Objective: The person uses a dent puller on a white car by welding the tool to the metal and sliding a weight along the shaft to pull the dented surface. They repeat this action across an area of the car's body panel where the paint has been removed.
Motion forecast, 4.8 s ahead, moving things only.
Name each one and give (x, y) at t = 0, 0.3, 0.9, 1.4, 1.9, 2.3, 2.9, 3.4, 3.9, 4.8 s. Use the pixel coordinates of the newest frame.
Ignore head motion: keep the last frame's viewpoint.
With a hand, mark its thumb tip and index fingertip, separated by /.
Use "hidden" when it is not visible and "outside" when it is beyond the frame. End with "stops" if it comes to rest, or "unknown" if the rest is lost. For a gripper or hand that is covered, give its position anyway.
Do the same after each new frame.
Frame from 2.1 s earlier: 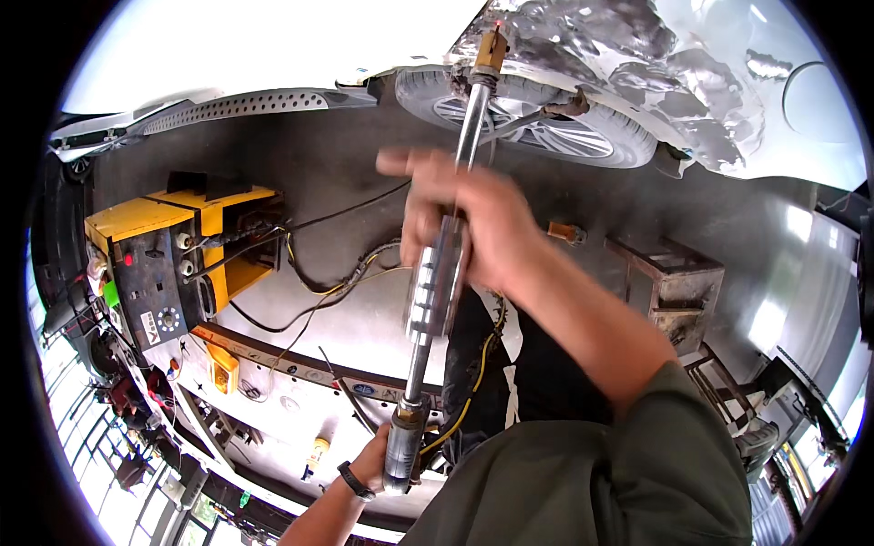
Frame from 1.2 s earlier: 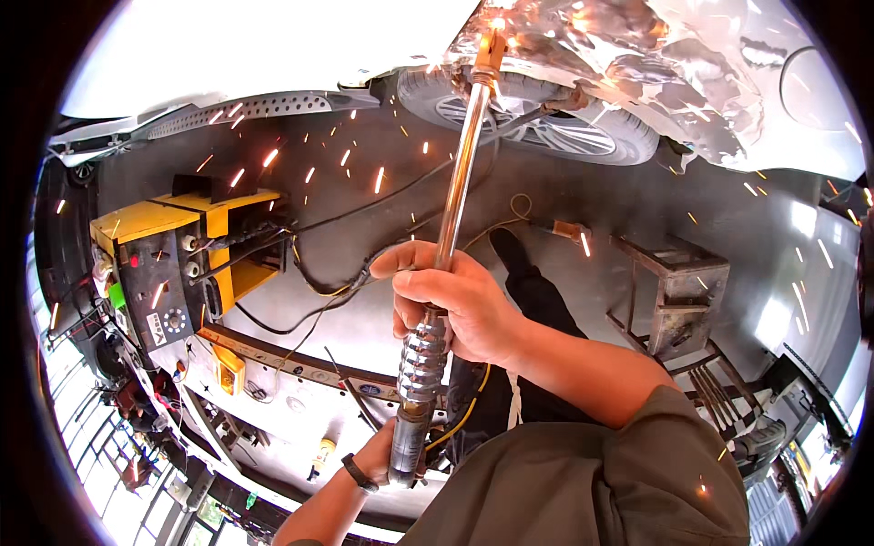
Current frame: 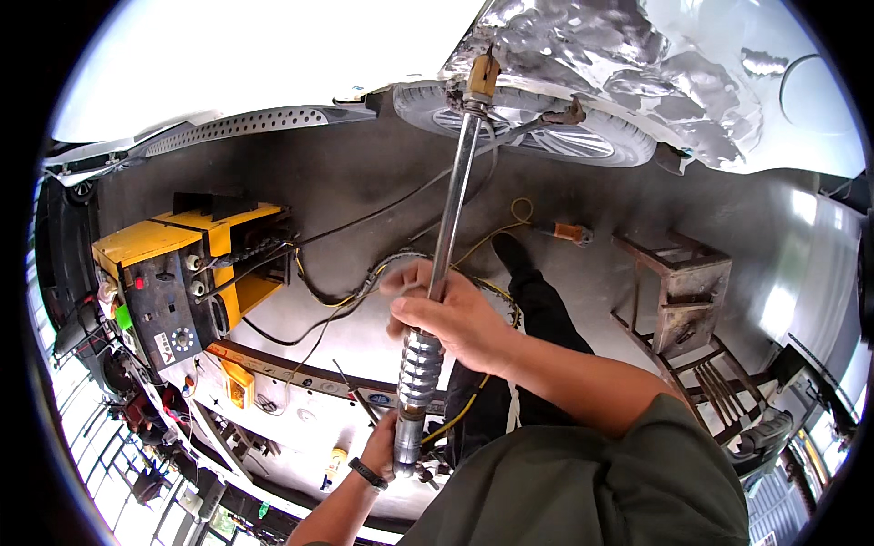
slide hammer dent puller: (441, 270) (426, 249) (460, 257) (450, 262) (446, 296) (428, 266) (426, 273) (440, 302) (430, 277) (421, 265)
left hand: (391, 407)/(414, 415) (345, 395)/(359, 392) (425, 395)/(456, 414) (411, 398)/(441, 418) (387, 400)/(406, 414) (383, 401)/(396, 403) (386, 409)/(419, 424) (403, 444)/(421, 443) (398, 417)/(417, 425) (379, 412)/(404, 429)
right hand: (399, 307)/(388, 297) (404, 258)/(402, 234) (431, 285)/(442, 265) (407, 310)/(412, 303) (397, 323)/(399, 323) (376, 298)/(380, 299) (401, 201)/(381, 203) (396, 348)/(390, 349) (379, 296)/(374, 298) (390, 209)/(363, 207)

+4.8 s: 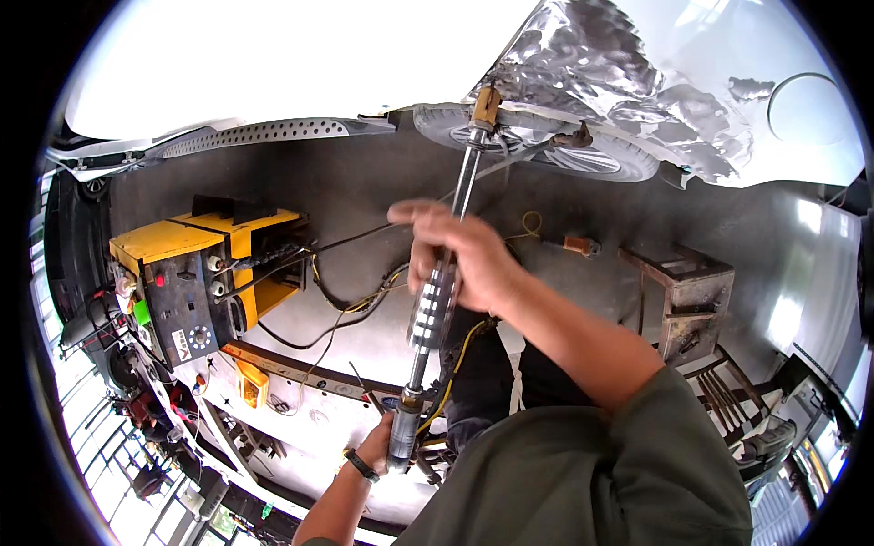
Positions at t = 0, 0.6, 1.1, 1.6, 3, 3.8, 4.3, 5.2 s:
left hand: (396, 411)/(420, 427) (409, 409)/(431, 417) (407, 406)/(431, 412) (412, 411)/(436, 426) (407, 419)/(429, 424) (403, 414)/(433, 434) (402, 416)/(429, 434) (402, 412)/(424, 418)
right hand: (421, 222)/(395, 219) (410, 303)/(410, 307) (400, 301)/(400, 305) (400, 300)/(397, 302) (404, 311)/(398, 316) (442, 155)/(411, 160) (417, 242)/(391, 239) (403, 304)/(394, 302)

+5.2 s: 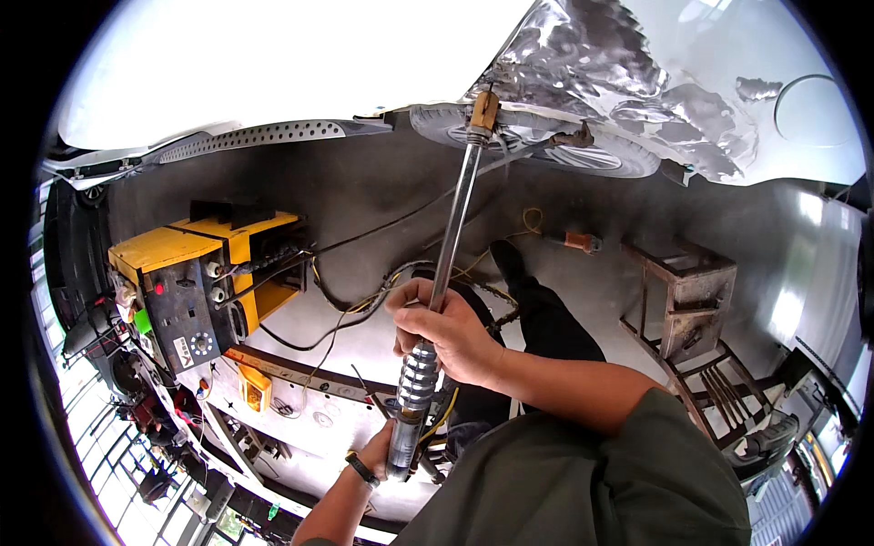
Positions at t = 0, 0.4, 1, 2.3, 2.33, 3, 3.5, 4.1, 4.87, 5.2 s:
slide hammer dent puller: (441, 280) (442, 266) (445, 270) (450, 265) (450, 265) (469, 289) (454, 273) (454, 272) (424, 283) (423, 279)
left hand: (405, 412)/(427, 418) (379, 396)/(401, 394) (407, 404)/(426, 404) (423, 393)/(446, 402) (421, 395)/(444, 403) (447, 403)/(463, 413) (433, 398)/(458, 405) (426, 406)/(448, 415) (386, 419)/(411, 446) (391, 419)/(417, 432)
right hand: (402, 310)/(394, 308) (423, 266)/(413, 256) (449, 307)/(465, 256) (394, 427)/(360, 383) (418, 388)/(389, 348) (448, 276)/(457, 261) (432, 262)/(439, 244) (434, 264)/(448, 255) (433, 165)/(404, 168) (382, 303)/(365, 297)

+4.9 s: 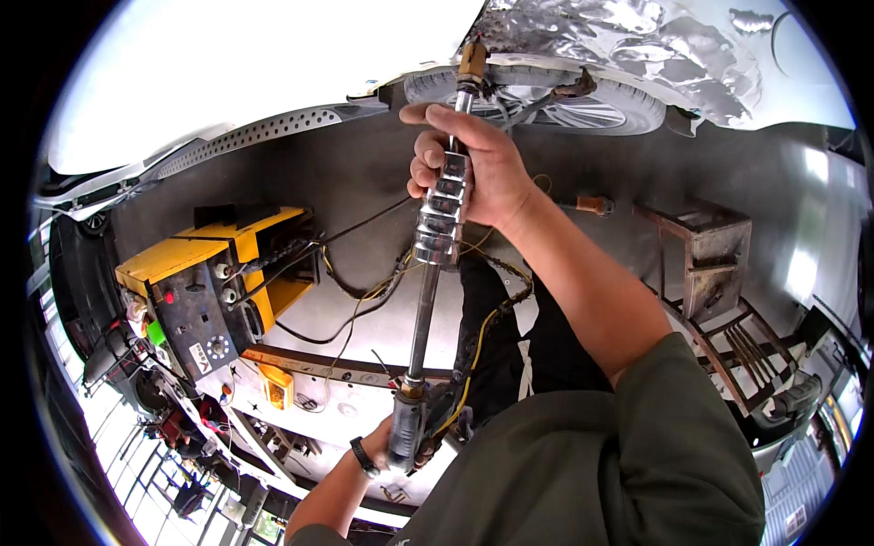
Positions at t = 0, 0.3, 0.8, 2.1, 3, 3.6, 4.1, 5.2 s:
slide hammer dent puller: (434, 254) (433, 251) (434, 252) (451, 251) (456, 258) (461, 251) (443, 243) (462, 231)
left hand: (410, 404)/(437, 430) (415, 403)/(443, 414) (411, 400)/(440, 416) (430, 398)/(458, 410) (437, 407)/(464, 419) (429, 402)/(458, 422) (377, 404)/(393, 397) (420, 388)/(435, 383)
right hand: (429, 126)/(399, 135) (390, 274)/(372, 271) (389, 278)/(378, 267) (403, 281)/(402, 288) (428, 206)/(407, 219) (420, 250)/(406, 254) (418, 253)/(418, 234) (440, 275)/(444, 261)

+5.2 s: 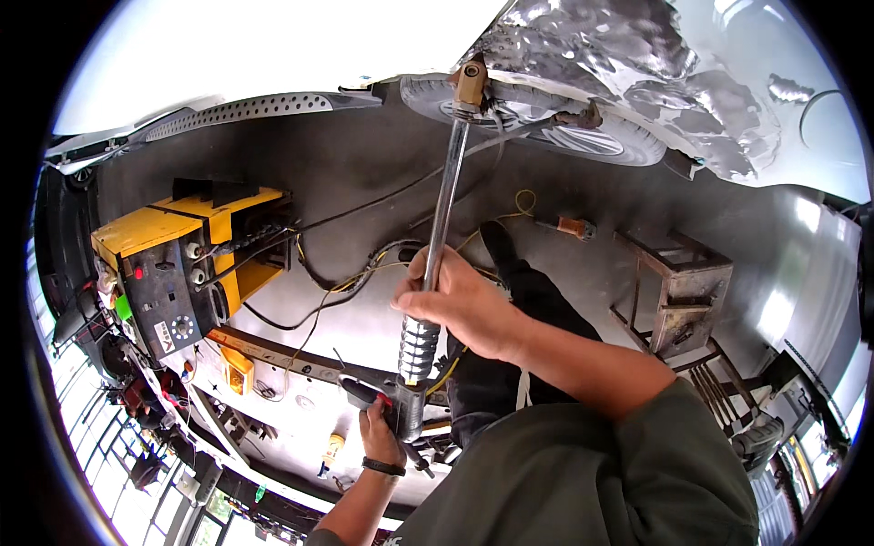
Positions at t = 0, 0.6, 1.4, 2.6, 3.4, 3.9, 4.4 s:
slide hammer dent puller: (436, 248) (449, 261) (453, 256) (460, 325) (452, 290) (442, 313) (445, 303)
left hand: (377, 398)/(392, 394) (420, 395)/(444, 408) (422, 410)/(441, 406) (419, 453)/(436, 454) (428, 437)/(449, 436) (397, 469)/(422, 478) (402, 466)/(420, 465)
right hand: (404, 303)/(412, 286) (421, 322)/(436, 300) (428, 325)/(440, 307) (420, 369)/(424, 371) (415, 329)/(415, 330) (425, 256)/(413, 278) (400, 373)/(397, 373)

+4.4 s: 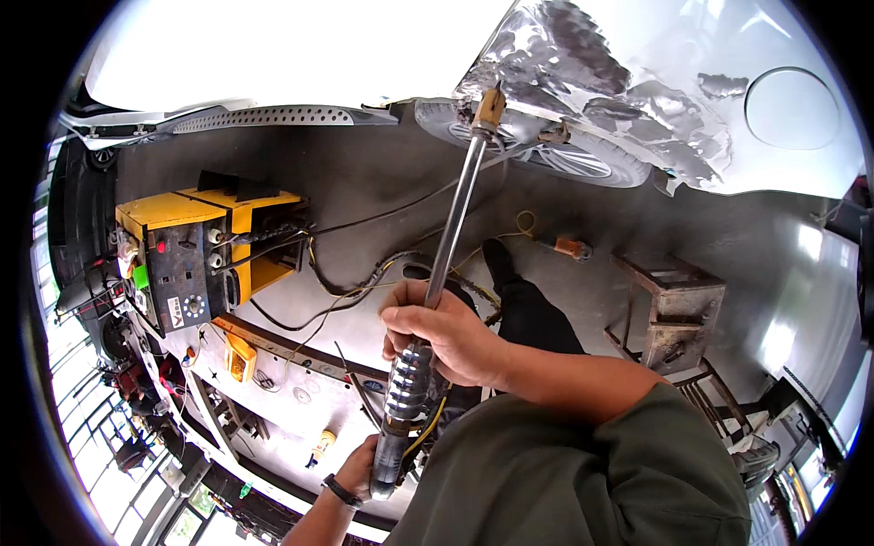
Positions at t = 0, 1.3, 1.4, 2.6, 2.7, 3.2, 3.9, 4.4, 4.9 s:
slide hammer dent puller: (436, 284) (432, 333) (428, 350) (444, 294) (447, 291) (443, 293) (434, 298) stops
left hand: (384, 440)/(402, 442) (330, 501)/(326, 460) (328, 505)/(319, 464) outside/(345, 518) outside/(347, 520) outside/(344, 519) outside/(330, 520) outside/(333, 519) (343, 544)/(323, 514)
right hand: (389, 317)/(387, 320) (412, 289)/(403, 349) (411, 296)/(401, 351) (408, 258)/(413, 312) (409, 258)/(413, 312) (407, 258)/(410, 311) (398, 253)/(403, 307) stops

